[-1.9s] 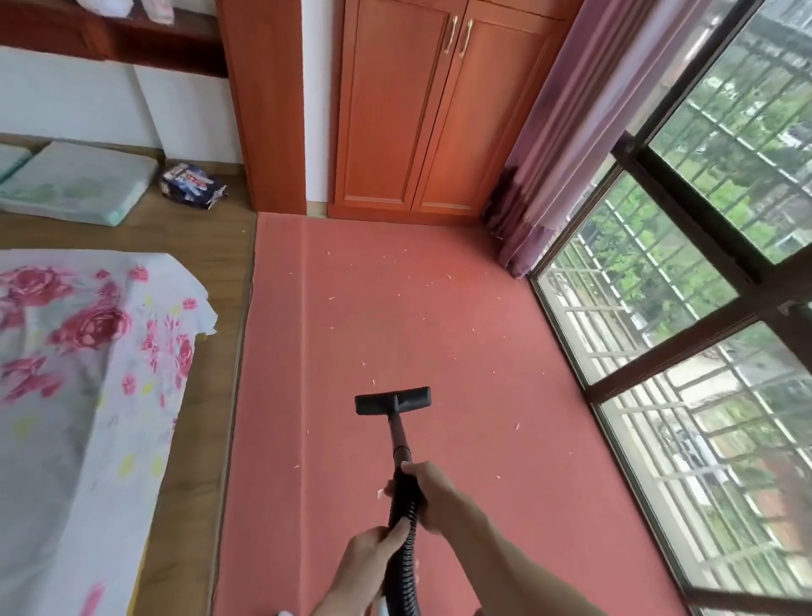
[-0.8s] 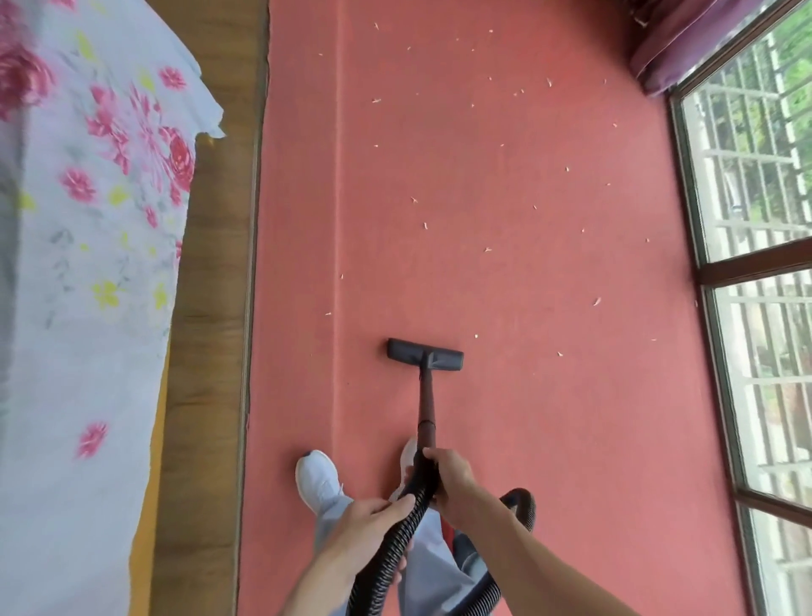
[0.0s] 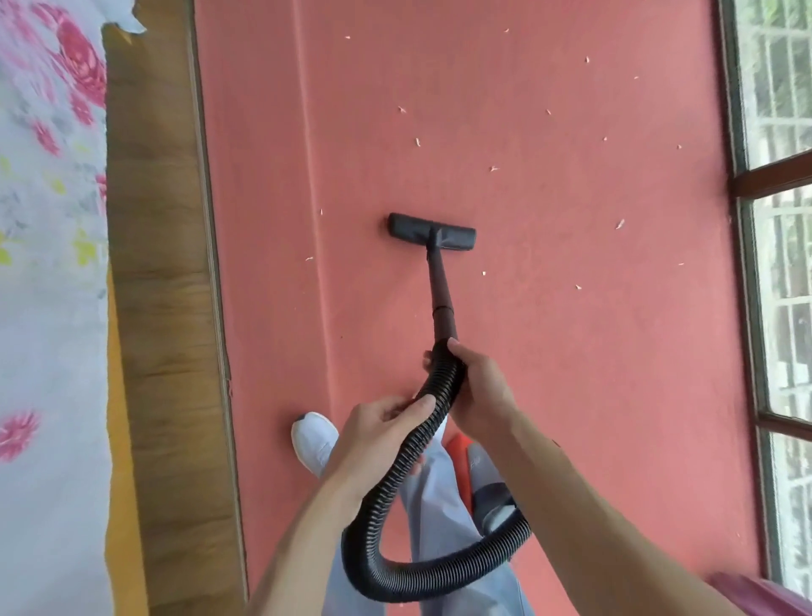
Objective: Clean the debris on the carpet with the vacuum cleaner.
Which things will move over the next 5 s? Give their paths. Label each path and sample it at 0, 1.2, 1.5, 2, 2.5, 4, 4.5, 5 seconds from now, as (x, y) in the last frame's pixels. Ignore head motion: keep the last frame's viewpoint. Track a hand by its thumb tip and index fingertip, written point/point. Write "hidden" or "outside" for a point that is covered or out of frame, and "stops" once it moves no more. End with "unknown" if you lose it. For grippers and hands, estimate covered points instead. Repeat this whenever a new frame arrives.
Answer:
vacuum cleaner with black hose, wand and floor nozzle: (443, 318) (589, 354) (613, 351) (681, 334) (687, 280) outside outside outside
left hand: (435, 398)/(435, 421) (607, 433)/(586, 396) (594, 403)/(589, 397) (722, 381)/(701, 374) (704, 312)/(681, 326) outside outside outside
right hand: (441, 348)/(431, 355) (581, 350)/(560, 354) (591, 352)/(571, 357) (654, 338)/(629, 345) (656, 289)/(621, 298) outside/(811, 188) outside/(805, 184) outside/(804, 173)

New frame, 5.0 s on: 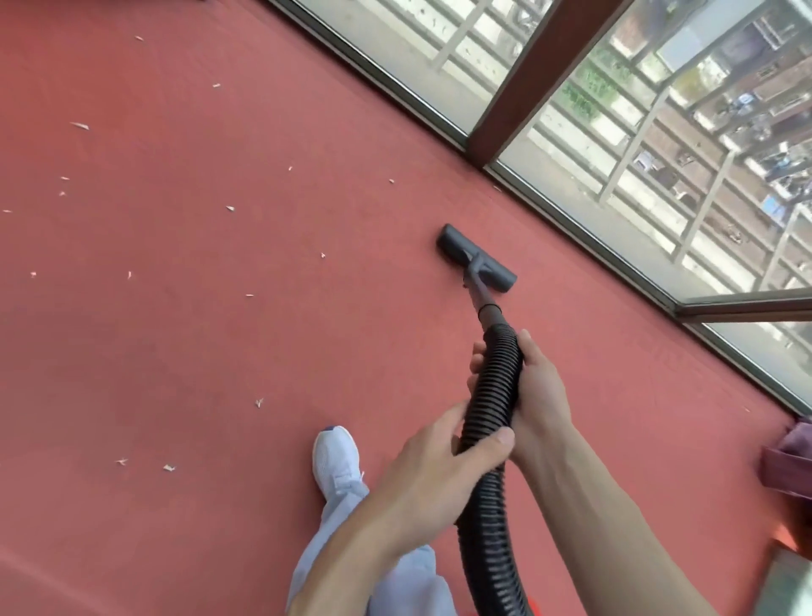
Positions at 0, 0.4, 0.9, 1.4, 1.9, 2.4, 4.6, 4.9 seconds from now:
vacuum cleaner with black hose, wand and floor nozzle: (491, 315) (501, 267) (510, 216) (516, 234) (495, 241) (488, 253) (320, 373) (318, 441)
left hand: (510, 430)/(511, 421) (553, 379)/(544, 338) (524, 300)/(520, 302) (549, 337)/(549, 320) (495, 332)/(494, 351) (508, 349)/(507, 362) (373, 577)/(390, 540) outside
right hand: (510, 331)/(476, 339) (509, 288)/(489, 301) (498, 242)/(482, 249) (513, 260)/(491, 272) (484, 267)/(465, 275) (483, 274)/(467, 291) (342, 388)/(338, 399) (352, 439)/(351, 453)

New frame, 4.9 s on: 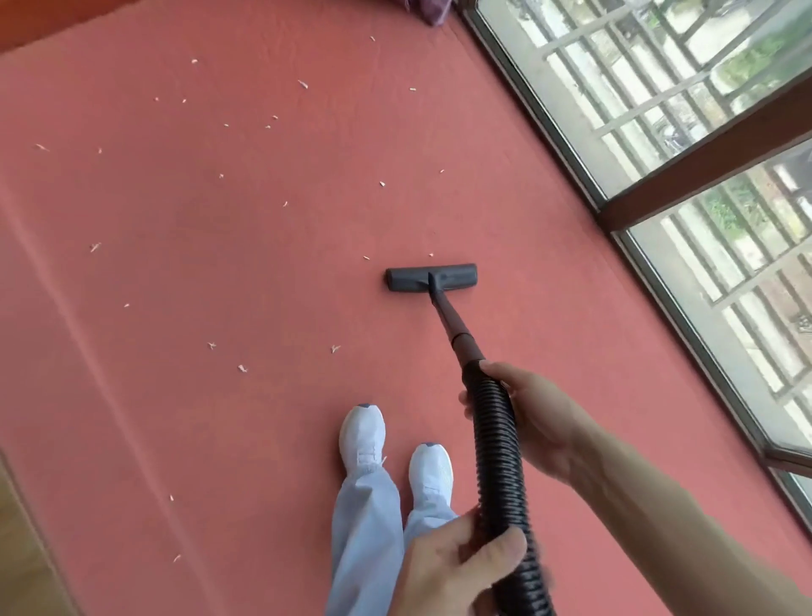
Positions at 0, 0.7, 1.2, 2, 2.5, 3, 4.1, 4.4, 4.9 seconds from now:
vacuum cleaner with black hose, wand and floor nozzle: (466, 347) (433, 355) (419, 258) (389, 280) (369, 256) (333, 364) (227, 518) (233, 496) outside
left hand: (524, 523)/(518, 519) (467, 539)/(472, 516) (439, 369)/(450, 376) (438, 434)/(454, 421) (401, 359)/(411, 370) (339, 533)/(373, 526) outside outside outside
right hand: (476, 368)/(462, 386) (459, 370)/(443, 382) (430, 274)/(426, 285) (414, 294)/(411, 304) (387, 270)/(389, 285) (365, 387)/(365, 384) (216, 557)/(226, 579) (253, 504)/(260, 518) (232, 578)/(260, 583)

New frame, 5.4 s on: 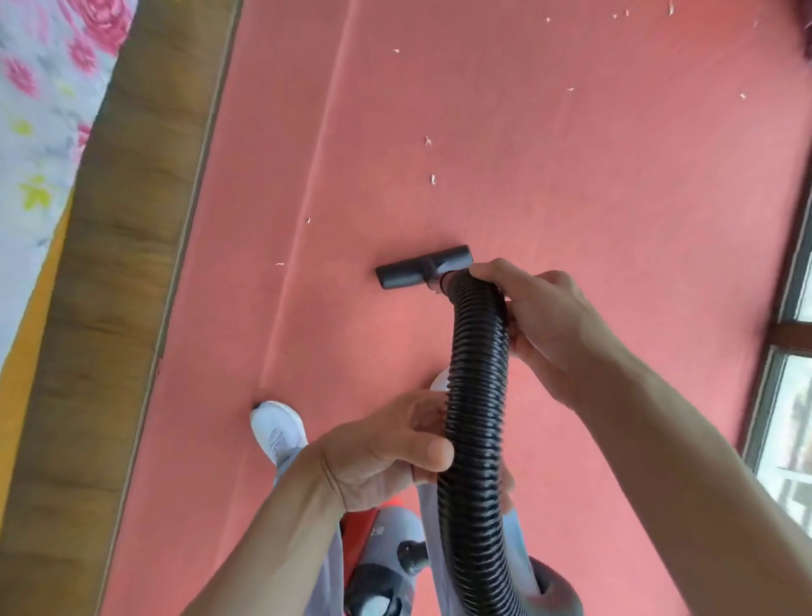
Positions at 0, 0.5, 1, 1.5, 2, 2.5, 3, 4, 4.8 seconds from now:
vacuum cleaner with black hose, wand and floor nozzle: (454, 283) (390, 237) (344, 243) (310, 206) (278, 229) (120, 322) (115, 349) (170, 355) (60, 443)
left hand: (497, 452)/(512, 454) (372, 357)/(407, 376) (314, 379)/(329, 389) (289, 333)/(316, 347) (266, 366)/(300, 373) (55, 565)/(162, 498) (44, 596)/(145, 528) (172, 533)/(218, 512) outside/(167, 591)
right hand: (469, 265)/(463, 294) (413, 249)/(416, 269) (392, 257)/(393, 278) (357, 201)/(367, 221) (316, 231)/(324, 251) (179, 321)/(198, 344) (174, 365)/(178, 381) (214, 354)/(231, 370) (142, 409)/(147, 437)

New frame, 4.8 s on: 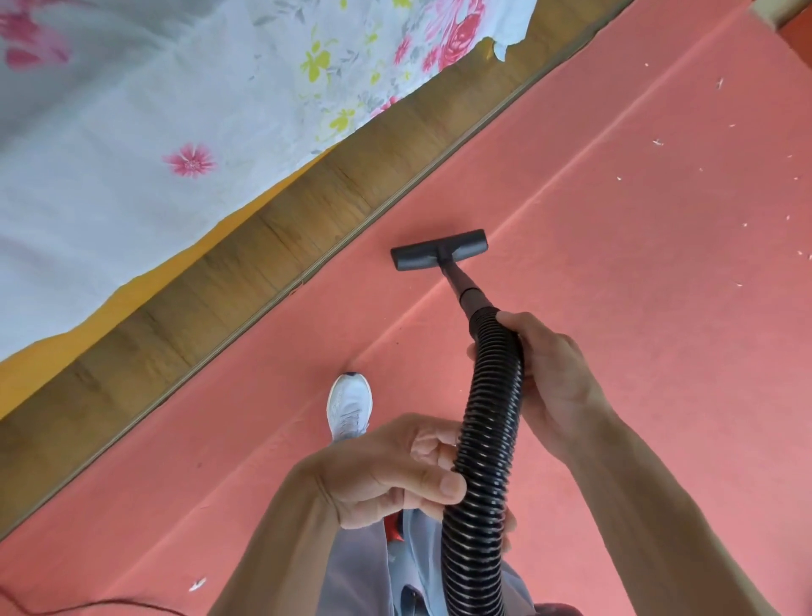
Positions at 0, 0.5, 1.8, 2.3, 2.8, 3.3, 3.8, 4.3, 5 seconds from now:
vacuum cleaner with black hose, wand and floor nozzle: (475, 302) (445, 322) (441, 355) (438, 358) (433, 379) (428, 378) (506, 298) (548, 220) (662, 101)
left hand: (492, 484)/(510, 462) (475, 500)/(498, 476) (506, 509)/(503, 521) (515, 529)/(510, 524) (522, 565)/(516, 559) (516, 552)/(508, 541) (557, 436)/(537, 442) (535, 284)/(509, 317) (657, 123)/(640, 149)
right hand: (497, 316)/(476, 338) (464, 342)/(451, 361) (457, 381)/(459, 399) (447, 379)/(453, 399) (439, 397)/(449, 412) (435, 396)/(443, 410) (533, 309)/(526, 327) (546, 255)/(534, 265) (647, 152)/(628, 155)

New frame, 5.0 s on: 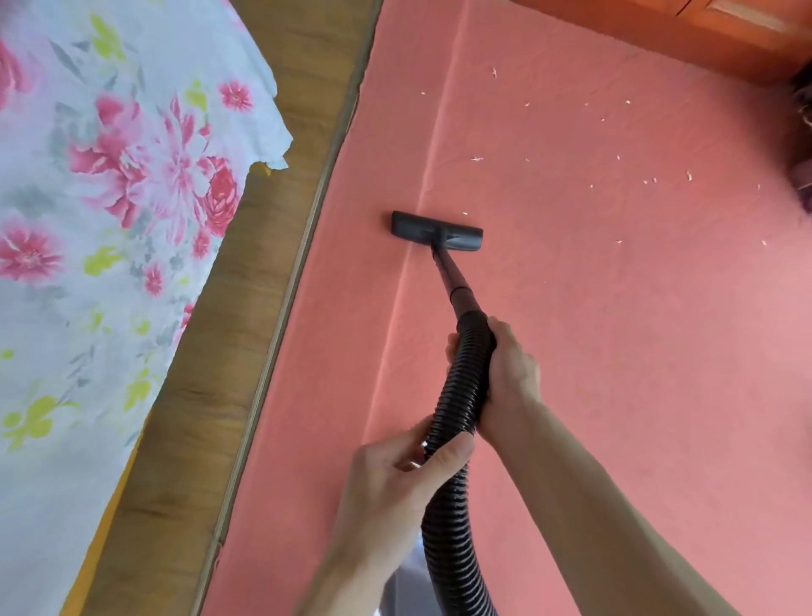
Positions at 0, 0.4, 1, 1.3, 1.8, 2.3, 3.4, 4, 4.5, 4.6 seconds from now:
vacuum cleaner with black hose, wand and floor nozzle: (463, 301) (488, 162) (488, 130) (499, 76) (537, 42) (552, 78) (626, 156) (685, 183) (707, 163) (740, 144)
left hand: (478, 438)/(477, 427) (508, 245)/(502, 247) (509, 170)/(494, 210) (543, 122)/(531, 119) (577, 65)/(562, 84) (557, 126)/(550, 144) (619, 193)/(605, 226) (662, 208)/(640, 241) (671, 194)/(665, 210) (707, 180)/(692, 196)
right hand: (481, 322)/(464, 338) (500, 192)/(478, 206) (492, 173)/(472, 189) (519, 123)/(494, 141) (553, 94)/(526, 109) (547, 117)/(520, 127) (628, 201)/(589, 209) (681, 219)/(641, 228) (681, 195)/(659, 203) (721, 170)/(699, 176)

